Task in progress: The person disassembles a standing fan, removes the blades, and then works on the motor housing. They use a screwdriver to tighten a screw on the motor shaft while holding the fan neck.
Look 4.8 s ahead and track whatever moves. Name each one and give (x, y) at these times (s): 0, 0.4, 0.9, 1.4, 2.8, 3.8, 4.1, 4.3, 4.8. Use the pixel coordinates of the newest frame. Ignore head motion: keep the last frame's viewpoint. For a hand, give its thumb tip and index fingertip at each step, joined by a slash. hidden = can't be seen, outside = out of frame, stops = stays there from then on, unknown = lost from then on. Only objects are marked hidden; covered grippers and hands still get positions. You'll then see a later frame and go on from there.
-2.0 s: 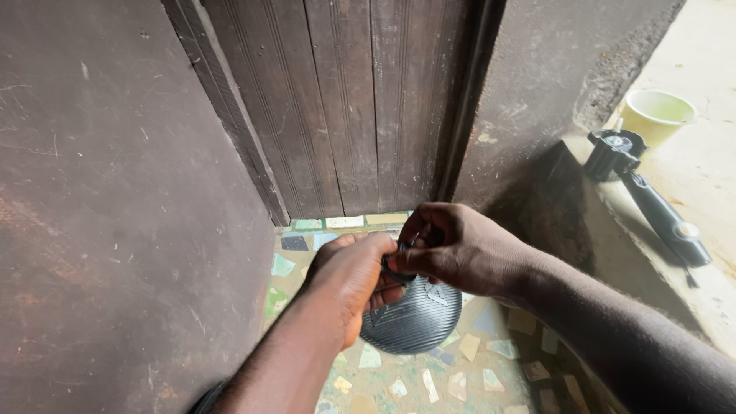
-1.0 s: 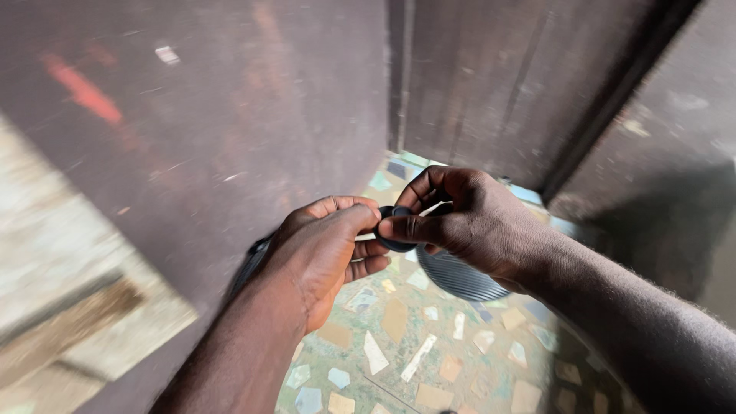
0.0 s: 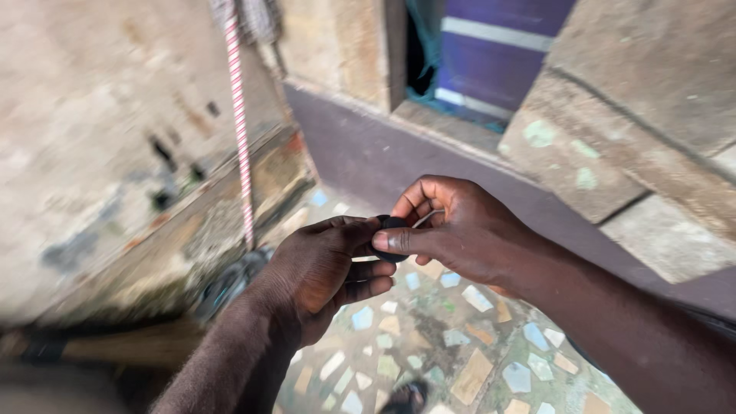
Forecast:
small black blade cap knob: (390, 238) (292, 390) outside outside outside stops
left hand: (373, 218)/(390, 233) (285, 366)/(300, 368) outside outside outside outside outside outside outside
right hand: (379, 240)/(400, 227) (316, 379)/(312, 351) outside outside outside outside outside outside outside

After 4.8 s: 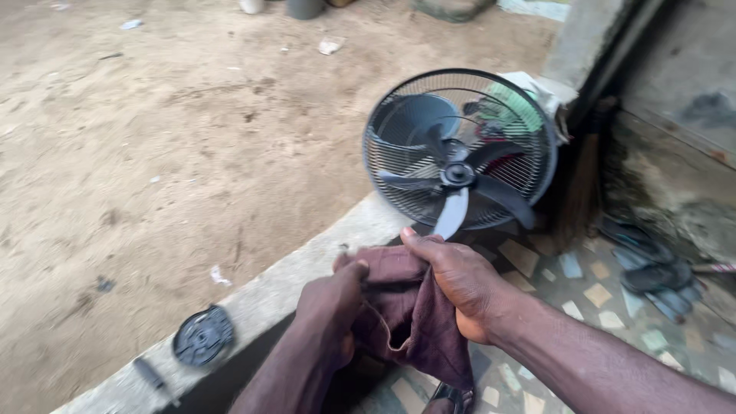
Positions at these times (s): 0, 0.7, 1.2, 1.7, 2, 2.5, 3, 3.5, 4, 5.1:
maroon cloth: (405, 308) (281, 331) (301, 301) (298, 300) (289, 280) stops
left hand: (359, 265)/(364, 288) (265, 315)/(278, 306) (248, 327)/(253, 333) (219, 337)/(229, 344) (168, 401)/(180, 408) outside outside outside outside outside
right hand: (405, 231)/(385, 254) (286, 297)/(281, 300) (311, 284)/(338, 266) (314, 309)/(324, 299) (252, 293)/(265, 300) (164, 367)/(195, 362) outside outside outside (4, 395)/(61, 397)

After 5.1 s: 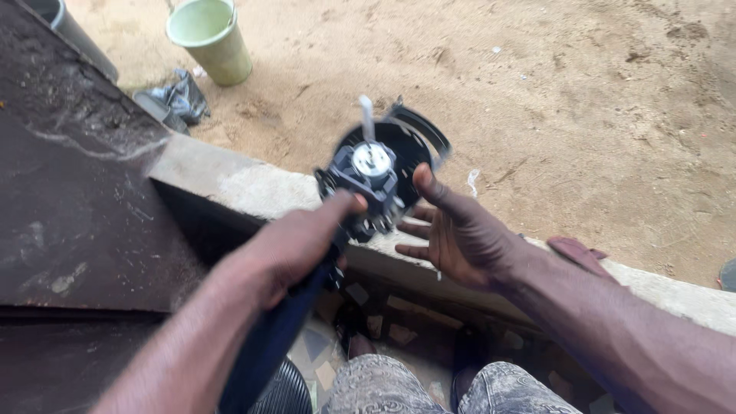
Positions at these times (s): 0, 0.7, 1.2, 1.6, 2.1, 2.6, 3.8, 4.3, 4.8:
black fan motor housing with neck: (357, 207) outside hidden hidden outside outside (469, 283) (474, 248) (468, 254)
round black vented motor cover: (505, 248) (505, 248) (505, 248) (505, 248) (505, 248) (505, 248) (505, 248) (522, 261) (522, 248)
left hand: (354, 203)/(346, 255) (517, 406)/(452, 385) outside outside outside outside (449, 312)/(431, 322) (465, 288)/(446, 299) (455, 288)/(439, 304)
right hand: (431, 175)/(405, 187) (563, 356)/(496, 314) outside outside outside/(694, 368) (634, 350)/(640, 362) (521, 276)/(533, 280) (510, 258)/(519, 266) (516, 258)/(513, 261)

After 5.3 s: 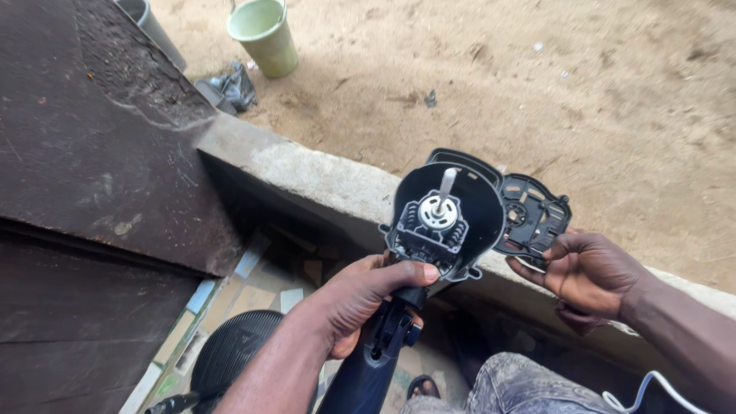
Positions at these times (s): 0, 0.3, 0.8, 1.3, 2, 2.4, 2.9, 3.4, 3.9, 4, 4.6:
black fan motor housing with neck: (428, 241) (412, 272) (444, 307) (469, 301) (496, 335) (476, 345) (443, 329) (451, 340) (456, 323) (454, 320) (424, 311)
round black vented motor cover: (529, 217) (545, 256) (602, 287) outside outside outside outside outside outside outside outside
left hand: (432, 271)/(427, 279) (414, 311)/(416, 314) (450, 348)/(430, 357) (489, 365)/(451, 332) outside/(457, 348) outside/(443, 374) (465, 385)/(424, 355) (470, 399)/(437, 365) (486, 372)/(422, 346) (484, 368)/(418, 343) (490, 369)/(405, 337)
right hand: (549, 251)/(529, 232) (571, 268)/(533, 233) (691, 224)/(577, 209) outside/(619, 197) (609, 294)/(537, 266) (570, 272)/(523, 263) (599, 286)/(544, 263) (593, 292)/(525, 257) (561, 317)/(579, 257) (561, 313)/(595, 250) (490, 347)/(586, 255)

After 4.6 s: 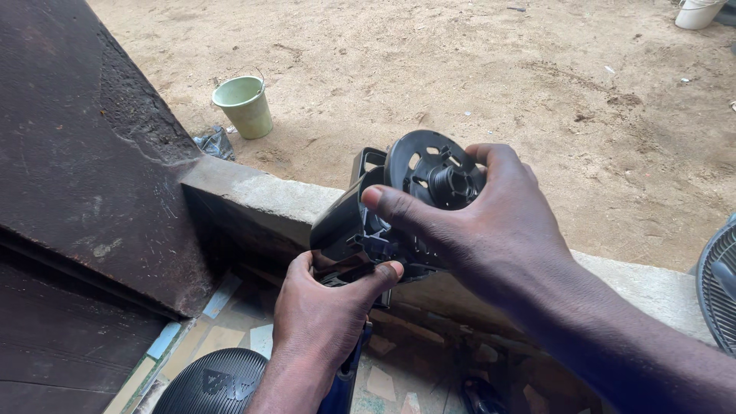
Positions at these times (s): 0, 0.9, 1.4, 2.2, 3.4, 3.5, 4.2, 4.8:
black fan motor housing with neck: (354, 232) (348, 224) (342, 220) (338, 190) (367, 222) (362, 215) (389, 211) (384, 226)
round black vented motor cover: (435, 178) (416, 185) (415, 186) (436, 169) (451, 188) (449, 182) (486, 199) (486, 225)
left hand: (402, 265)/(343, 266) (416, 254)/(330, 236) (415, 259)/(311, 235) (410, 239)/(286, 187) (303, 200)/(381, 224) (325, 200)/(377, 229) (381, 185)/(350, 185) (386, 203)/(310, 208)
right hand: (381, 202)/(462, 174) (360, 205)/(429, 177) (363, 201)/(413, 187) (391, 210)/(458, 111) (424, 204)/(453, 132) (428, 200)/(450, 135) (505, 159)/(434, 160) (526, 169)/(454, 190)

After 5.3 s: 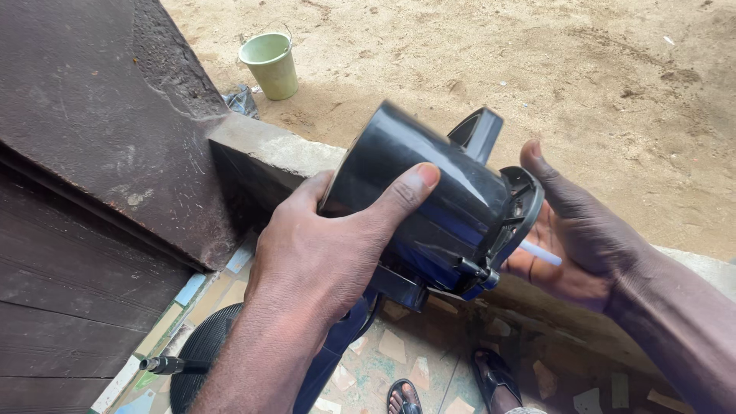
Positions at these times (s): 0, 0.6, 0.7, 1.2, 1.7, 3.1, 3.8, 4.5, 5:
black fan motor housing with neck: (420, 213) (422, 216) (428, 210) (440, 215) (419, 212) (422, 213) (415, 216) (390, 244) (383, 251)
round black vented motor cover: (515, 224) (509, 225) (520, 222) (526, 227) (502, 225) (508, 217) (512, 218) (478, 243) (467, 250)
left hand: (423, 184)/(359, 206) (421, 190)/(354, 208) (427, 189)/(349, 196) (445, 191)/(343, 199) (421, 188)/(375, 214) (411, 181)/(379, 229) (427, 198)/(380, 226) (381, 200)/(374, 242) (364, 210)/(358, 250)
right hand: (541, 142)/(477, 181) (529, 170)/(484, 183) (542, 165)/(500, 181) (543, 167)/(489, 194) (514, 168)/(466, 191) (515, 179)/(481, 188) (511, 177)/(484, 201) (459, 195)/(454, 210) (454, 199)/(462, 220)

